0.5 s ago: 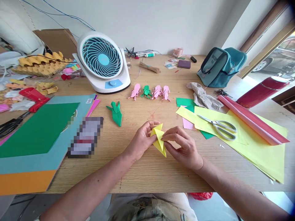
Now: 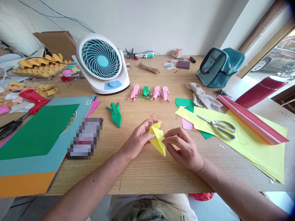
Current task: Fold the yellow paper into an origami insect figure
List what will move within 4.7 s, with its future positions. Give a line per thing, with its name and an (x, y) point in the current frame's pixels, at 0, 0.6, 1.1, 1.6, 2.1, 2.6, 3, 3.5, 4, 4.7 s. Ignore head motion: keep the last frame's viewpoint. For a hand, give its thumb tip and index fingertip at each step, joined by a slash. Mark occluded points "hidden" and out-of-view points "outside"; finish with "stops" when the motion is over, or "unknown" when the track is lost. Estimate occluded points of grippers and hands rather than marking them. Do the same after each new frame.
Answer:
folded yellow origami paper: (158, 138) (160, 138) (163, 140) (164, 143) (158, 154) (161, 161) (162, 157) (162, 146) stops
left hand: (158, 136)/(160, 123) (163, 137)/(163, 125) (162, 137)/(166, 129) (165, 136)/(164, 136) (157, 136)/(161, 135) (162, 144)/(164, 148) (164, 148)/(162, 150) (161, 143)/(166, 144) (166, 143)/(166, 137) (166, 139)/(157, 138)
right hand: (168, 144)/(162, 143) (164, 136)/(165, 133) (166, 135)/(169, 138) (164, 135)/(167, 137) (164, 137)/(163, 140) (166, 142)/(164, 144) (165, 139)/(165, 144) (166, 132)/(160, 136) (165, 135)/(161, 137) (165, 137)/(163, 139)

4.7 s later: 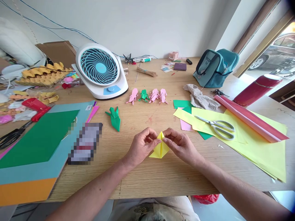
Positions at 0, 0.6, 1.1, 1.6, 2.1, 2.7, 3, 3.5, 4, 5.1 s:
folded yellow origami paper: (160, 147) (160, 149) (163, 145) (167, 140) (165, 136) (165, 133) (164, 132) (163, 134) stops
left hand: (163, 141)/(156, 141) (164, 141)/(159, 142) (163, 143)/(161, 140) (161, 142)/(160, 140) (160, 139)/(159, 138) (156, 136)/(161, 134) (155, 136)/(157, 132) (155, 137)/(157, 134) stops
right hand: (163, 139)/(161, 141) (162, 139)/(162, 140) (165, 134)/(167, 136) (173, 134)/(173, 134) (173, 136)/(172, 134) (173, 132)/(172, 130) (173, 133)/(172, 130) (170, 136)/(169, 134) (168, 137)/(168, 136) (170, 134)/(169, 135)

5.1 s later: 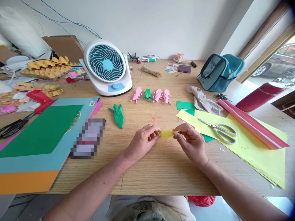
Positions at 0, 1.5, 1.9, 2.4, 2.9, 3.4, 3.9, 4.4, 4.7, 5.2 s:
folded yellow origami paper: (166, 134) (168, 136) (167, 138) (166, 137) (166, 138) (166, 138) (166, 139) (163, 142) stops
left hand: (158, 136)/(160, 136) (162, 138)/(161, 139) (162, 138)/(160, 140) (161, 137)/(159, 139) (161, 138)/(159, 140) (161, 139)/(159, 142) (161, 138)/(163, 137) (161, 137)/(160, 139) stops
right hand: (174, 134)/(173, 135) (176, 129)/(173, 131) (174, 131)/(171, 132) (172, 131)/(169, 130) (171, 130)/(169, 131) (172, 129)/(171, 129) (170, 132)/(172, 132) (166, 136)/(168, 135) stops

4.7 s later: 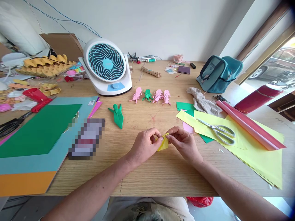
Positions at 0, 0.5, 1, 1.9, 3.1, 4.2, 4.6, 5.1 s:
folded yellow origami paper: (163, 143) (164, 143) (164, 143) (165, 143) (168, 137) (166, 136) stops
left hand: (161, 139)/(160, 141) (161, 138)/(160, 141) (162, 138)/(160, 142) (163, 138)/(161, 141) (163, 138)/(162, 133) (164, 136)/(161, 138) (161, 135)/(160, 137) (160, 134)/(159, 135)
right hand: (166, 136)/(168, 136) (167, 137)/(168, 136) (167, 136)/(168, 137) (169, 134)/(171, 136) (179, 132)/(179, 135) (179, 134)/(179, 135) (179, 129)/(179, 133) (178, 129)/(178, 133)

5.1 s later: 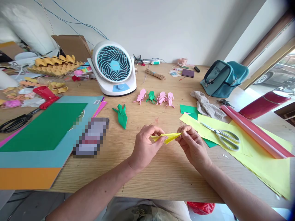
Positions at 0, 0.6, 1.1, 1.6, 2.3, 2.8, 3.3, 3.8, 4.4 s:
folded yellow origami paper: (169, 136) (170, 138) (169, 138) (168, 139) (169, 136) (170, 136) (167, 143) stops
left hand: (164, 136)/(163, 137) (166, 139)/(168, 140) (167, 140)/(170, 139) (168, 141)/(169, 140) (163, 137)/(163, 138) (168, 140)/(164, 134) (172, 143)/(172, 143) (172, 142)/(176, 142) (171, 143)/(171, 146)
right hand: (183, 132)/(183, 136) (182, 134)/(182, 135) (179, 138)/(178, 139) (177, 139)/(176, 140) (182, 136)/(181, 138) (181, 137)/(181, 138) (174, 143)/(174, 144) (177, 140)/(177, 141) (174, 142)/(175, 144)

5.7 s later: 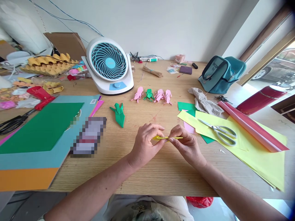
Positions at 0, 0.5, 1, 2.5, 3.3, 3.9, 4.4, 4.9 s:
folded yellow origami paper: (167, 138) (167, 138) (168, 137) (169, 135) (168, 136) (171, 134) (173, 136) (172, 139)
left hand: (166, 138)/(164, 139) (167, 139)/(163, 141) (166, 138)/(164, 140) (163, 136)/(164, 137) (163, 136)/(164, 136) (163, 135)/(163, 134) (165, 133)/(166, 133) (163, 135)/(169, 133)
right hand: (169, 138)/(171, 141) (172, 139)/(172, 142) (173, 139)/(174, 142) (173, 137)/(175, 140) (172, 138)/(173, 139) (173, 137)/(172, 136) (176, 137)/(172, 134) (173, 136)/(172, 132)

